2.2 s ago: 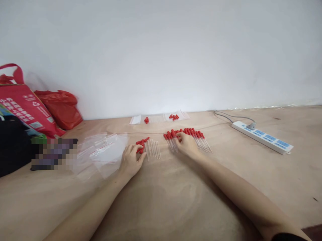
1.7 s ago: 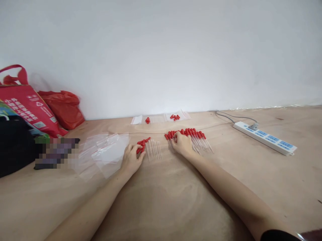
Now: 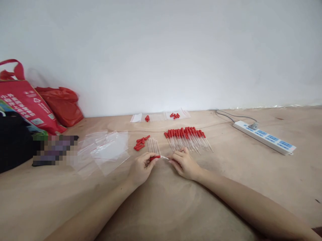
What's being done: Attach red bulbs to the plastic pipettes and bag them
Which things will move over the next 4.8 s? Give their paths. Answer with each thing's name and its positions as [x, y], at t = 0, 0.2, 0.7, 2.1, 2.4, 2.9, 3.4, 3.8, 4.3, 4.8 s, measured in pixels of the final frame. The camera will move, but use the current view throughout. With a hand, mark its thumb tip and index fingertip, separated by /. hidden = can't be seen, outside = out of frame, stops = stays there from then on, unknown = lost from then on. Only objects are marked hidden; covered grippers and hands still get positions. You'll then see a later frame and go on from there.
red rubber bulb: [155, 158] [154, 160] [156, 164] [185, 134] hidden hidden hidden hidden hidden hidden
clear plastic pipette: [166, 158] [166, 161] [166, 163] [188, 141] hidden hidden hidden hidden hidden hidden
red rubber bulb: [138, 149] [138, 149] [138, 149] [138, 148] [138, 148] [139, 149] [159, 158] [158, 156] [157, 162] [157, 167]
clear plastic pipette: [158, 148] [158, 148] [158, 148] [158, 148] [158, 148] [159, 148] [172, 155] [168, 157] [167, 161] [166, 165]
left hand: [156, 159]/[158, 157] [157, 160]/[159, 159] [160, 165]/[161, 165] [140, 148]/[140, 145] [140, 148]/[140, 145] [141, 148]/[142, 148] [156, 159]/[161, 156] [156, 159]/[160, 156] [159, 162]/[161, 162] [161, 166]/[162, 168]
right hand: [171, 161]/[167, 161] [169, 164]/[166, 163] [171, 163]/[165, 164] [187, 135]/[188, 135] [165, 144]/[167, 145] [163, 148]/[163, 144] [178, 158]/[172, 156] [172, 160]/[167, 158] [171, 164]/[165, 162] [171, 165]/[166, 166]

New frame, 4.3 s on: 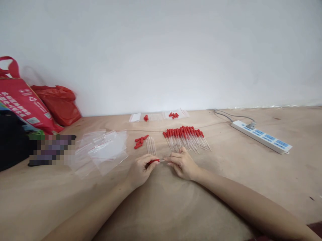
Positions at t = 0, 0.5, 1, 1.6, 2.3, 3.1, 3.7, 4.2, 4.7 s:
red rubber bulb: [155, 161] [155, 166] [157, 161] [163, 135] stops
clear plastic pipette: [165, 161] [165, 164] [166, 161] [166, 154] [165, 146] stops
red rubber bulb: hidden [137, 147] [137, 147] [137, 146] [141, 147] [154, 157] [155, 163] [155, 167] [158, 158]
clear plastic pipette: hidden hidden hidden [152, 147] [152, 147] [164, 155] [165, 162] [165, 165] [167, 159]
left hand: [157, 161]/[160, 162] [160, 166]/[161, 167] [157, 162]/[158, 156] [138, 147]/[139, 145] [140, 148]/[143, 146] [155, 159]/[159, 156] [159, 163]/[161, 165] [160, 167]/[161, 169] [156, 160]/[156, 152]
right hand: [170, 163]/[163, 162] [170, 164]/[165, 166] [167, 161]/[167, 163] [163, 142]/[164, 141] [152, 145]/[155, 147] [169, 157]/[169, 158] [169, 161]/[170, 164] [168, 164]/[168, 167] [168, 159]/[169, 161]

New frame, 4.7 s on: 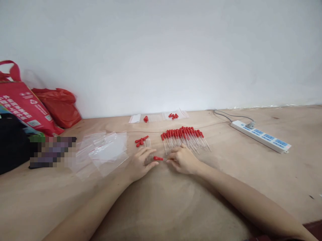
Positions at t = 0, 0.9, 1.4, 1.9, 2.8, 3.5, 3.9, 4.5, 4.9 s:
red rubber bulb: hidden hidden hidden [145, 145] [153, 159] [154, 161] [155, 164] [156, 166] [156, 167]
clear plastic pipette: hidden hidden [154, 147] [157, 146] [169, 154] [164, 160] [164, 163] [164, 165] [164, 167]
left hand: [156, 160]/[156, 152] [147, 139]/[147, 139] [150, 138]/[148, 140] [146, 139]/[146, 144] [154, 160]/[156, 157] [156, 161]/[158, 162] [157, 164]/[160, 167] [158, 168]/[159, 169] [159, 168]/[159, 170]
right hand: [168, 159]/[169, 162] [156, 144]/[159, 145] [153, 147]/[159, 148] [158, 147]/[162, 146] [176, 158]/[170, 156] [170, 163]/[167, 163] [170, 163]/[166, 165] [170, 166]/[169, 168] [166, 168]/[166, 171]

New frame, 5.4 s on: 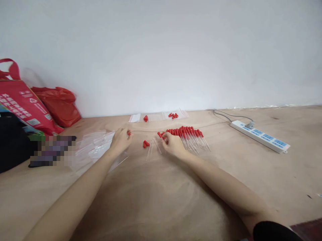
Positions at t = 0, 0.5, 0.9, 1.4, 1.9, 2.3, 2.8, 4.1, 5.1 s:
red rubber bulb: [129, 133] [134, 132] [139, 131] [154, 156] [152, 157] [154, 163] [155, 166] [160, 136] hidden
clear plastic pipette: [157, 147] [156, 146] [155, 146] [165, 153] [162, 158] [162, 162] [163, 165] hidden hidden
clear plastic pipette: [149, 151] [149, 151] [149, 151] [149, 151] [149, 151] [149, 151] [149, 151] [149, 151] [165, 146]
left hand: [131, 135]/[131, 134] [131, 133]/[131, 130] [140, 132]/[142, 129] [155, 159]/[151, 159] [154, 159]/[156, 157] [157, 164]/[159, 164] [158, 167]/[160, 167] [148, 155]/[150, 156] [151, 145]/[151, 141]
right hand: [164, 141]/[163, 138] [159, 142]/[160, 142] [157, 145]/[159, 147] [170, 154]/[168, 154] [168, 161]/[164, 160] [168, 164]/[164, 164] [169, 165]/[166, 167] [162, 141]/[163, 140] [168, 146]/[169, 145]

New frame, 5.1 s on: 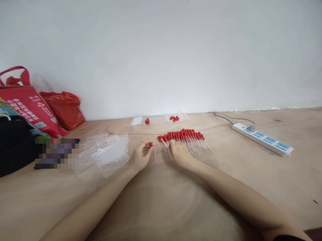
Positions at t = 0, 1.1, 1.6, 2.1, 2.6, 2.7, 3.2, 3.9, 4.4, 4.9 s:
red rubber bulb: [150, 145] [154, 159] [158, 166] [157, 169] [172, 136] [171, 135] hidden hidden hidden hidden
clear plastic pipette: [167, 149] [163, 161] [165, 165] [165, 168] [175, 143] hidden hidden hidden hidden hidden
red rubber bulb: [145, 148] [145, 148] [145, 148] [145, 148] [135, 141] [135, 141] [145, 151] [153, 158] [155, 161] [157, 167]
clear plastic pipette: [154, 153] [154, 153] [154, 153] [154, 153] [154, 153] [154, 153] [154, 152] [169, 152] [165, 160] [164, 166]
left hand: [152, 148]/[153, 143] [156, 160]/[158, 159] [159, 167]/[161, 169] [160, 170]/[162, 172] [135, 141]/[136, 142] [134, 142]/[136, 144] [147, 151]/[147, 152] [156, 160]/[157, 159] [158, 162]/[160, 163] [160, 167]/[162, 170]
right hand: [169, 148]/[170, 148] [168, 166]/[164, 164] [172, 165]/[168, 166] [168, 168]/[167, 171] [173, 139]/[172, 139] [172, 139]/[171, 137] [156, 145]/[160, 145] [173, 154]/[173, 155] [169, 163]/[167, 163] [168, 166]/[167, 168]

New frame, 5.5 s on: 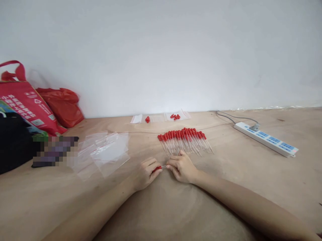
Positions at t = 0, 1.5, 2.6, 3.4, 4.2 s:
red rubber bulb: [157, 169] [156, 136] stops
clear plastic pipette: [166, 167] [159, 145] stops
clear zip bag: [112, 155] [112, 155] [110, 153] [158, 163] [153, 174]
left hand: [162, 169]/[160, 172] [158, 138]/[156, 135] [116, 152]/[114, 151] [150, 166]/[149, 151] [160, 187]/[166, 170]
right hand: [168, 166]/[169, 170] [171, 160]/[168, 159] [174, 163]/[170, 162] [173, 162]/[171, 162] [171, 171]/[169, 161]

